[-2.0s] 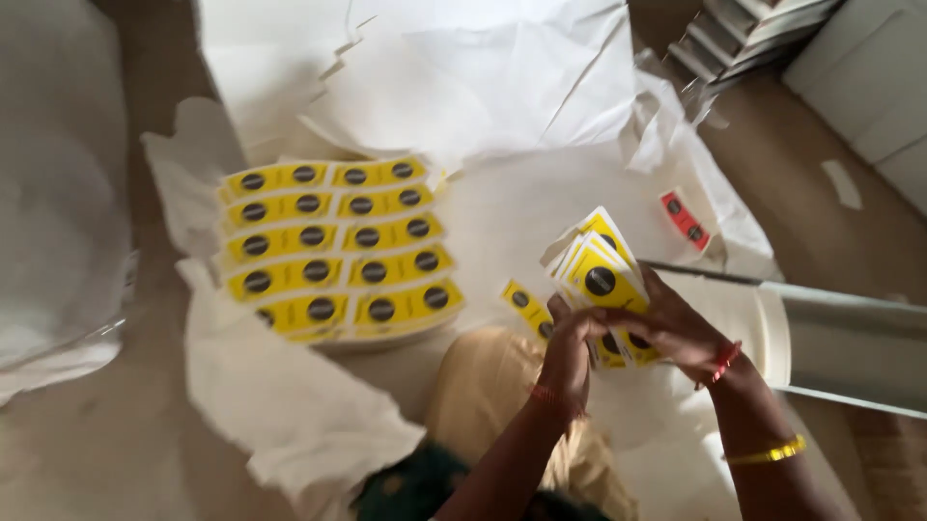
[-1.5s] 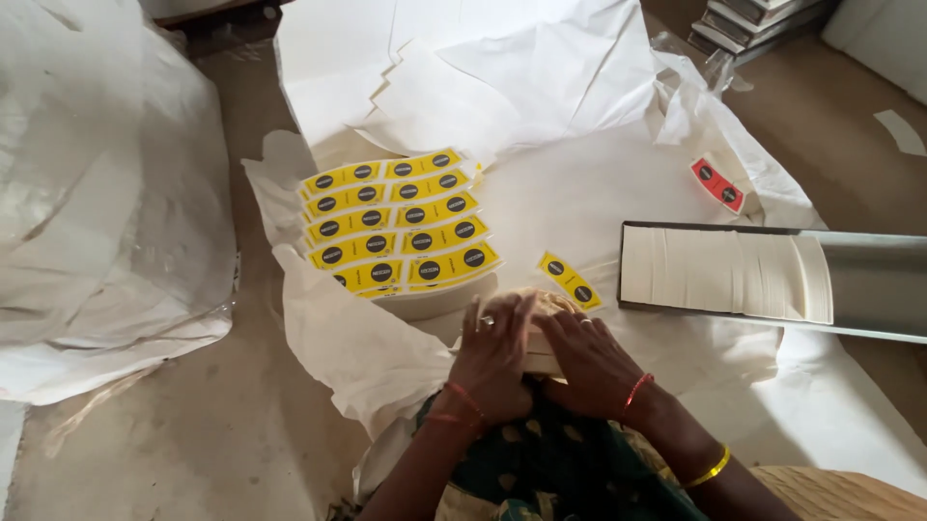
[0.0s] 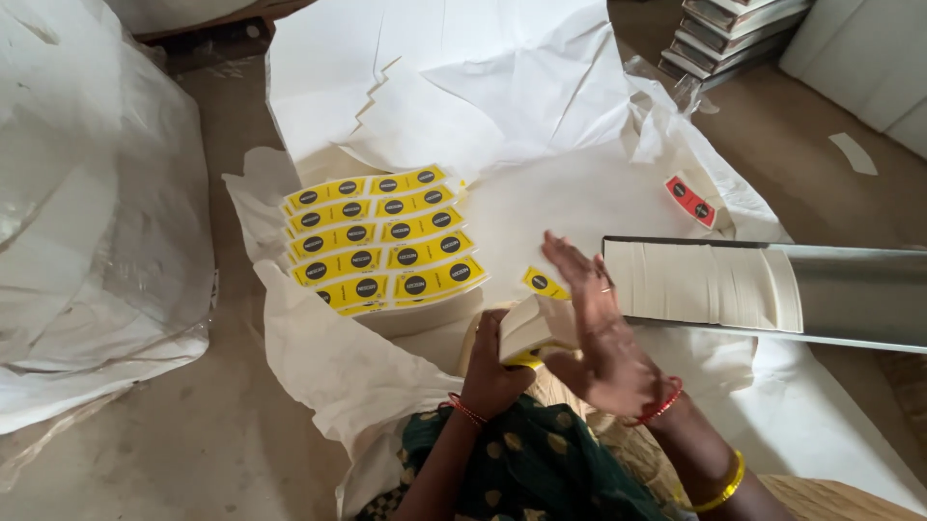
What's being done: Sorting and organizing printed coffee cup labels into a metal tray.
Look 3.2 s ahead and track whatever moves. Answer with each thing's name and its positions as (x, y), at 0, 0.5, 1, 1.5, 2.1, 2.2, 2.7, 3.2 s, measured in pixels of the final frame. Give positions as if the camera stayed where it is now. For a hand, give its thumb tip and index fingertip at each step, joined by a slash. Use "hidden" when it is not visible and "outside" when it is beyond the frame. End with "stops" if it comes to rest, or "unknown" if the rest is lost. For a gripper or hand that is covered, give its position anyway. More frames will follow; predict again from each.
thick bundle of yellow cup labels: (530, 336) (544, 340) (535, 327) (534, 328) (535, 324) (543, 336) (661, 279) (812, 259)
left hand: (534, 362)/(518, 315) (523, 350)/(526, 314) (518, 336)/(517, 305) (529, 357)/(512, 315) (518, 349)/(516, 309) (525, 356)/(520, 314) (579, 321)/(591, 274) (588, 297)/(594, 283)
right hand: (543, 359)/(557, 260) (538, 366)/(542, 311) (534, 347)/(545, 299) (571, 351)/(618, 250) (544, 357)/(545, 277) (544, 367)/(545, 299) (679, 314)/(702, 278) (805, 275)/(846, 268)

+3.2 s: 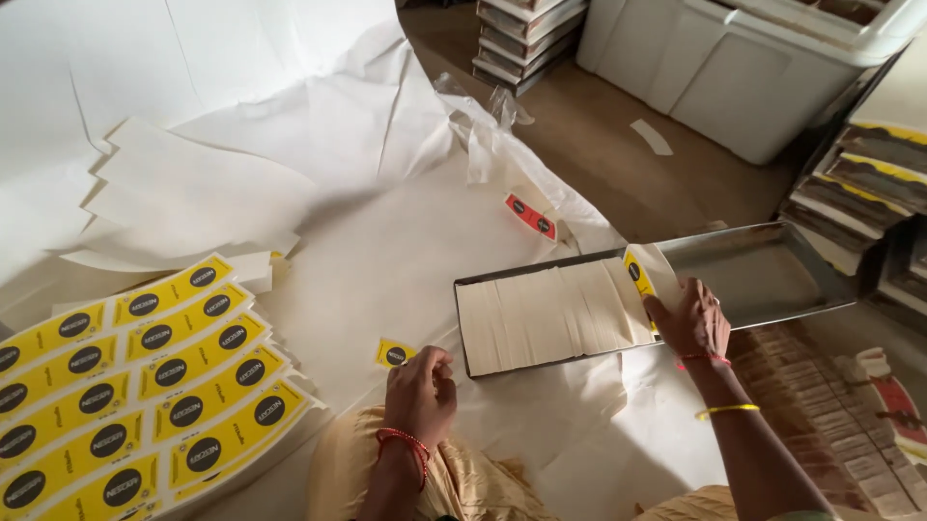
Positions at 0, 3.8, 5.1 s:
left hand: (443, 377)/(446, 361) outside (77, 281)/(71, 270)
right hand: (647, 301)/(679, 288) (157, 424)/(117, 411) (190, 417)/(175, 347)

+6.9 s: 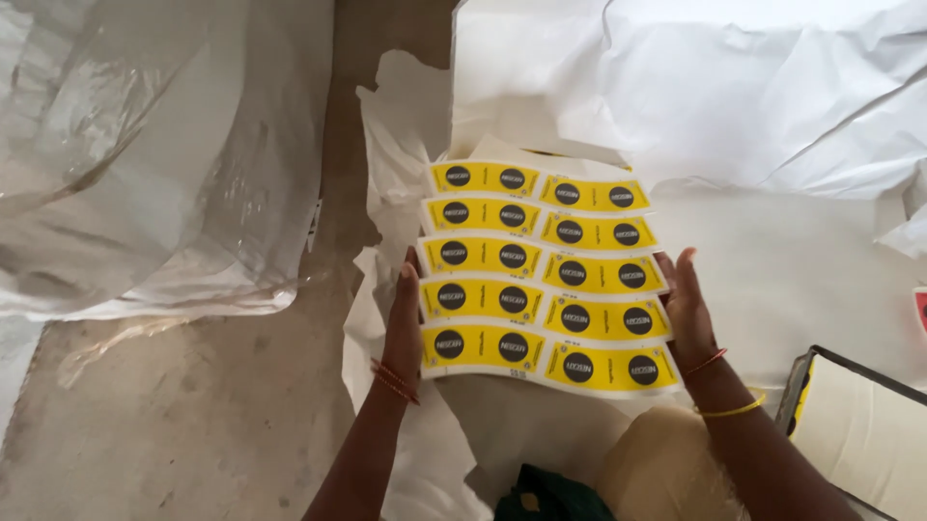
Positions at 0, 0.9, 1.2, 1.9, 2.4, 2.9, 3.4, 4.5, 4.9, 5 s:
bunch of yellow label strips: (539, 153) (539, 153) (540, 129) (591, 70) (808, 61) (563, 289) (534, 264) (634, 473) outside outside
sheet of four yellow labels: hidden (587, 118) (587, 118) (587, 118) (587, 118) (587, 118) (554, 142) outside outside outside
left hand: (406, 268)/(417, 247) (448, 252)/(405, 205) (496, 287)/(455, 225) (499, 285)/(458, 226) (477, 269)/(448, 234) (486, 305)/(460, 257) (462, 321)/(440, 283) (523, 374)/(502, 339) (479, 425)/(493, 400) (489, 428)/(504, 405)
right hand: (692, 250)/(631, 240) (676, 191)/(666, 198) (625, 184)/(618, 194) (644, 66)/(650, 76) (631, 238)/(633, 217) (708, 223)/(707, 209) (623, 165)/(633, 157) (919, 318)/outside (708, 491)/(746, 461) (709, 499)/(747, 472)

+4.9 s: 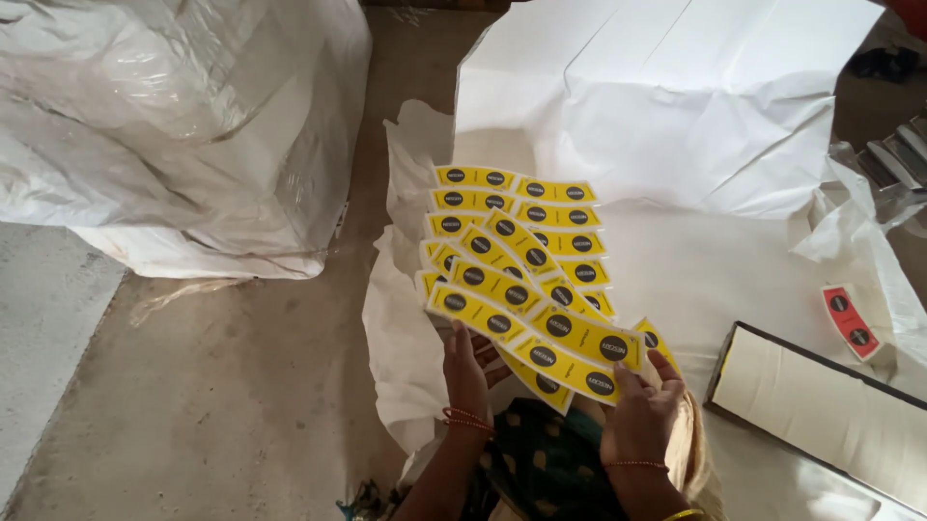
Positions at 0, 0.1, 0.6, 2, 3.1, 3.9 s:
bunch of yellow label strips: (514, 275) (519, 289) (531, 338) (553, 324) (539, 338) (562, 343)
left hand: (463, 322)/(476, 319) (470, 324)/(483, 321) (511, 326)/(510, 326) (522, 323)/(519, 326) (511, 313)/(515, 321) (527, 327)/(518, 344)
right hand: (620, 364)/(650, 352) (621, 371)/(651, 360) (599, 390)/(615, 363) (588, 296)/(588, 302) (548, 318)/(549, 329) (607, 329)/(600, 331)

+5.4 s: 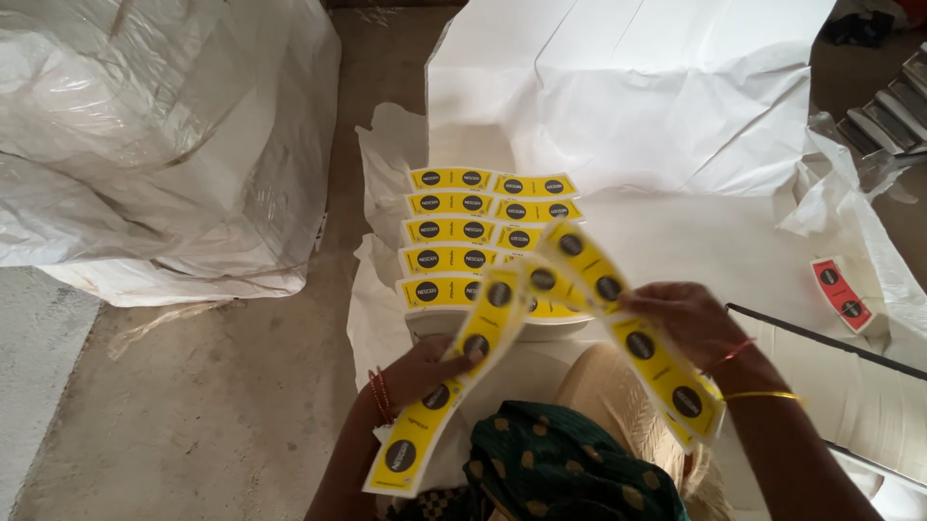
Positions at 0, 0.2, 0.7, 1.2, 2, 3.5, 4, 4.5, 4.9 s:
bunch of yellow label strips: (536, 340) (551, 334) (530, 370) (526, 384) (583, 431) (724, 433) (665, 421) (607, 391) (599, 405)
left hand: (480, 352)/(483, 359) (488, 316)/(494, 324) (507, 323)/(525, 328) (484, 309)/(517, 295) (515, 302)/(543, 317) (687, 406)/(721, 380) (638, 362)/(646, 320) (539, 350)/(534, 332) (523, 369)/(547, 345)
right hand: (627, 299)/(618, 308) (631, 291)/(619, 296) (531, 343)/(535, 342) (537, 398)/(530, 381) (610, 486)/(595, 470) (773, 478)/(771, 450) (722, 476)/(720, 434) (672, 422)/(671, 404) (649, 435)/(657, 402)

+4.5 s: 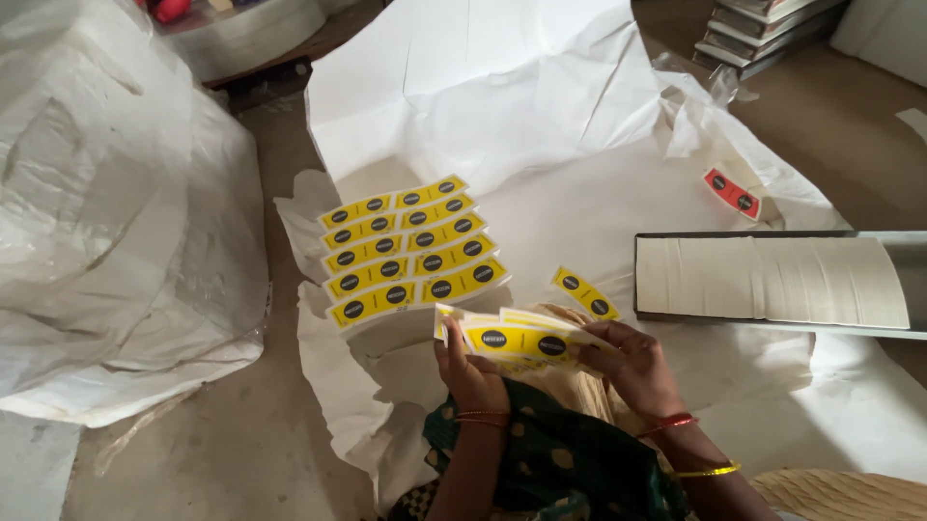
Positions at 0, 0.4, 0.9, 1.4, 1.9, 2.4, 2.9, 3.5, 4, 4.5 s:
bunch of yellow label strips: (519, 340) (515, 354) (523, 350) (523, 351) (529, 344) (519, 344) (586, 312) (533, 340) (548, 349) (547, 352)
left hand: (450, 321)/(451, 310) (447, 343)/(467, 319) (427, 337)/(452, 334) (442, 321)/(457, 330) (463, 331)/(467, 326) (462, 330)/(467, 324) (434, 325)/(451, 313) (466, 320)/(482, 334) (493, 337)/(494, 334) (494, 346)/(498, 338)
right hand: (574, 349)/(574, 335) (551, 363)/(557, 336) (564, 369)/(562, 348) (565, 368)/(560, 347) (568, 358)/(571, 328) (565, 355)/(566, 339) (677, 309)/(672, 295) (577, 345)/(583, 319) (581, 361)/(581, 330) (574, 365)/(578, 328)

